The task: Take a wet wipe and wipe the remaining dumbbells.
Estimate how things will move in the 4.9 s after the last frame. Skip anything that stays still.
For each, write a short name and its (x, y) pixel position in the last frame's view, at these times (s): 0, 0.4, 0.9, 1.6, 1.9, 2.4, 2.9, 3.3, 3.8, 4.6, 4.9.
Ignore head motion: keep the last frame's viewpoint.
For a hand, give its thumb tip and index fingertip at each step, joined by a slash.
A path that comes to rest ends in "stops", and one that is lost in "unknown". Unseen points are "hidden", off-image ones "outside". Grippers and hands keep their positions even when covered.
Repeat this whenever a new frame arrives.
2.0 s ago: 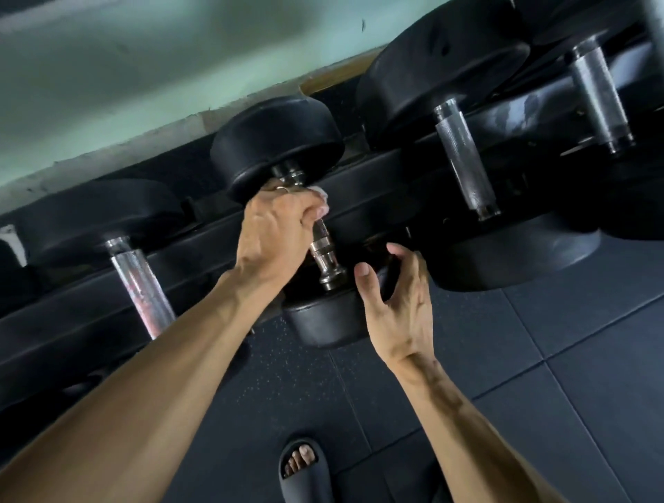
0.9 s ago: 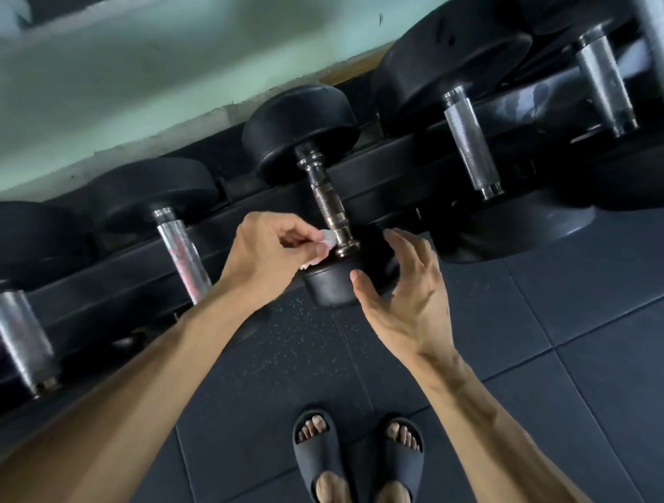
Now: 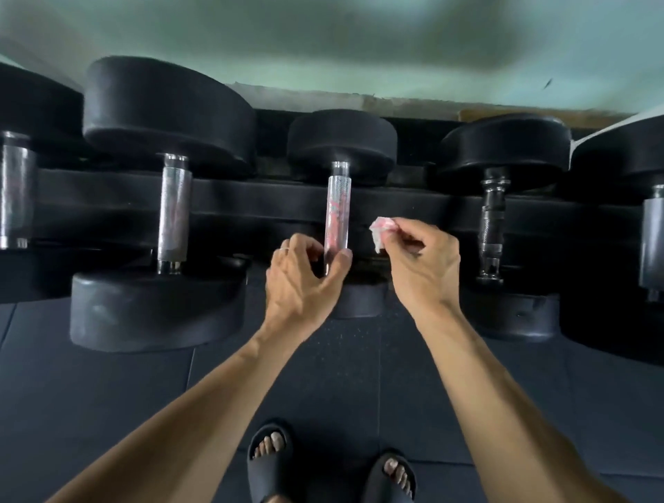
white wet wipe with pink stains: (381, 230) (348, 182) (349, 179) (351, 218) (347, 252) (351, 180) (349, 214) (349, 214) (347, 234) (348, 228) (347, 221)
left hand: (344, 249)/(324, 256) (347, 257)/(315, 271) (344, 260)/(314, 272) (358, 273)/(315, 276) (352, 271)/(312, 277) (350, 270)/(311, 276) (344, 263)/(308, 274) stops
right hand: (387, 225)/(377, 221) (348, 179)/(349, 175) (345, 176)/(347, 170) (351, 222)/(348, 212) (351, 246)/(344, 247) (348, 184)/(349, 168) (349, 228)/(338, 206) (342, 223)/(335, 207) (344, 246)/(331, 227) (338, 236)/(331, 215) (341, 226)/(331, 210)

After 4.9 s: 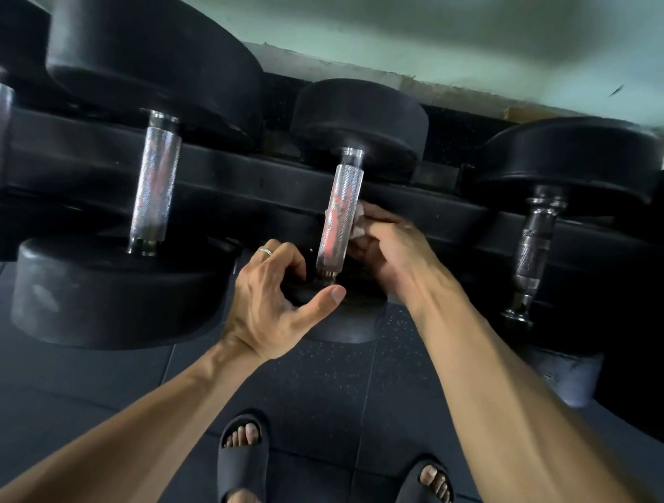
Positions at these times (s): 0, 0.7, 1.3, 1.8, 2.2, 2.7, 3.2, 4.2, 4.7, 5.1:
white wet wipe with pink stains: (357, 222) (322, 235) (326, 200) (358, 244) (387, 261) (329, 261) (322, 176) (337, 176) (322, 255) (323, 258)
left hand: (339, 283)/(299, 282) (344, 282)/(301, 282) (340, 277)/(299, 280) (343, 279)/(303, 282) (347, 288)/(306, 285) (338, 290)/(346, 252) (328, 183)/(322, 173) (342, 188)/(343, 175) (315, 263)/(324, 260) (330, 267)/(321, 261)
right hand: (349, 226)/(340, 206) (378, 212)/(325, 229) (372, 185)/(325, 193) (357, 244)/(340, 241) (395, 264)/(377, 259) (336, 255)/(341, 251) (369, 276)/(358, 258) (377, 284)/(362, 262) (378, 286)/(361, 266) (377, 287)/(360, 270)

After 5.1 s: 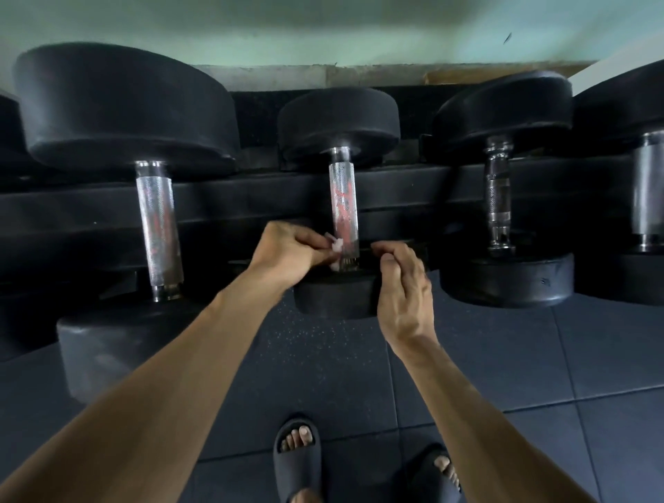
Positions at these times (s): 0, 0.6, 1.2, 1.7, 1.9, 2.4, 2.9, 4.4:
white wet wipe with pink stains: (336, 249) (329, 164) (340, 210) (346, 210) (343, 174) (350, 230) (352, 255) (364, 189)
left hand: (343, 254)/(336, 251) (333, 167)/(323, 160) (345, 213)/(334, 207) (352, 212)/(337, 208) (342, 174)/(332, 172) (357, 226)/(340, 224) (354, 258)/(339, 256) (359, 178)/(369, 176)
right hand: (392, 258)/(370, 248) (392, 257)/(369, 247) (393, 259)/(370, 252) (396, 257)/(367, 250) (397, 258)/(368, 253) (397, 255)/(378, 242) (387, 261)/(389, 245) (394, 265)/(387, 243)

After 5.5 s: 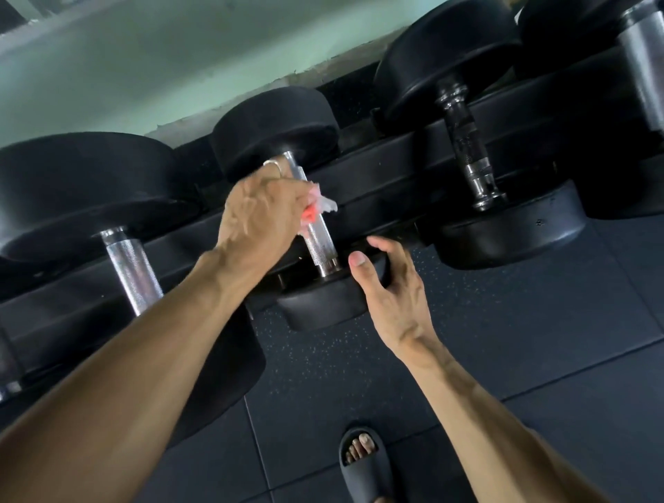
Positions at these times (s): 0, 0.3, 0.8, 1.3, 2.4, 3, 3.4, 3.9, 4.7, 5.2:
white wet wipe with pink stains: (315, 206) (332, 267) (325, 259) (199, 334) (136, 248) (144, 279) (149, 277) (163, 283) (174, 298) (171, 292)
left hand: (314, 189)/(317, 195) (341, 248)/(332, 263) (328, 242)/(331, 243) (180, 313)/(189, 315) (99, 356)/(109, 391) (100, 356)/(116, 381) (99, 356)/(117, 380) (88, 362)/(108, 385) (86, 363)/(113, 380) (93, 360)/(121, 377)
right hand: (359, 254)/(363, 233) (347, 249)/(371, 233) (351, 258)/(383, 243) (208, 318)/(185, 322) (138, 251)/(121, 243) (149, 279)/(128, 271) (158, 272)/(131, 272) (167, 278)/(147, 276) (184, 298)/(164, 292) (171, 292)/(150, 284)

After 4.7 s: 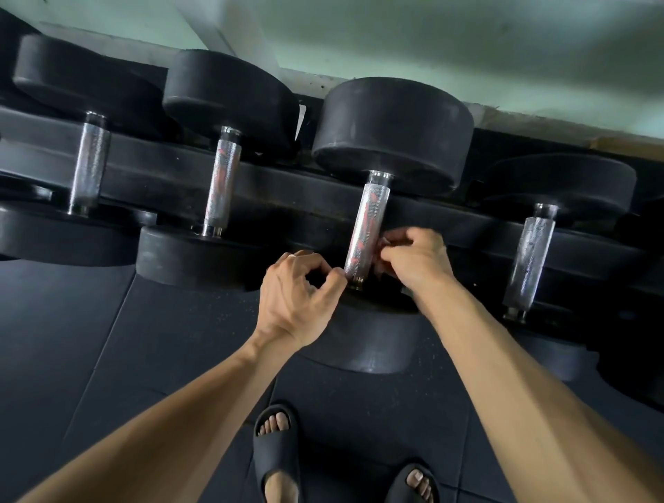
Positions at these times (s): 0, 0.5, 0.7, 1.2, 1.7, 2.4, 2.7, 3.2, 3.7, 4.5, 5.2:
white wet wipe with pink stains: (380, 252) (379, 246) (391, 202) (388, 216) (388, 214) (386, 211) (387, 211) (356, 207) (370, 256) (378, 265) (348, 267)
left hand: (337, 268)/(333, 290) (336, 268)/(328, 289) (337, 267)/(329, 290) (335, 267)/(329, 287) (335, 266)/(329, 286) (334, 266)/(328, 285) (333, 266)/(329, 286) (333, 264)/(330, 284) (333, 264)/(330, 283) (333, 265)/(332, 285) (356, 267)/(361, 259)
right hand: (384, 257)/(379, 244) (376, 245)/(373, 230) (381, 207)/(388, 190) (382, 207)/(388, 200) (383, 212)/(388, 202) (381, 218)/(379, 195) (386, 224)/(382, 203) (380, 232)/(366, 212) (373, 266)/(356, 253) (383, 272)/(370, 262) (361, 262)/(363, 254)

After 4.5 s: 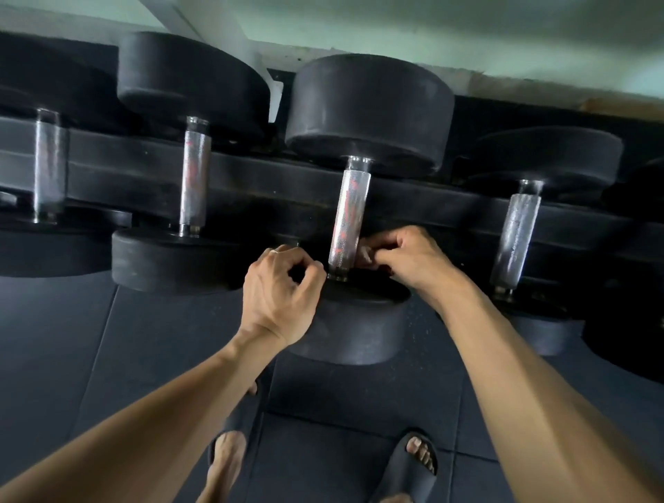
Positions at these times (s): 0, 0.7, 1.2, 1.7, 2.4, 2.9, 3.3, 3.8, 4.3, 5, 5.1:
white wet wipe with pink stains: (363, 253) (329, 264) (332, 176) (344, 172) (336, 233) (333, 216) (332, 226) (331, 259) (335, 208) (341, 215) (350, 175)
left hand: (315, 260)/(317, 279) (337, 264)/(342, 255) (335, 178)/(331, 169) (349, 186)/(352, 170) (331, 243)/(345, 234) (329, 240)/(342, 224) (323, 245)/(338, 236) (320, 265)/(325, 258) (329, 226)/(340, 211) (342, 217)/(337, 207) (349, 179)/(342, 169)
right hand: (369, 260)/(355, 251) (341, 259)/(343, 250) (362, 280)/(357, 270) (364, 286)/(358, 281) stops

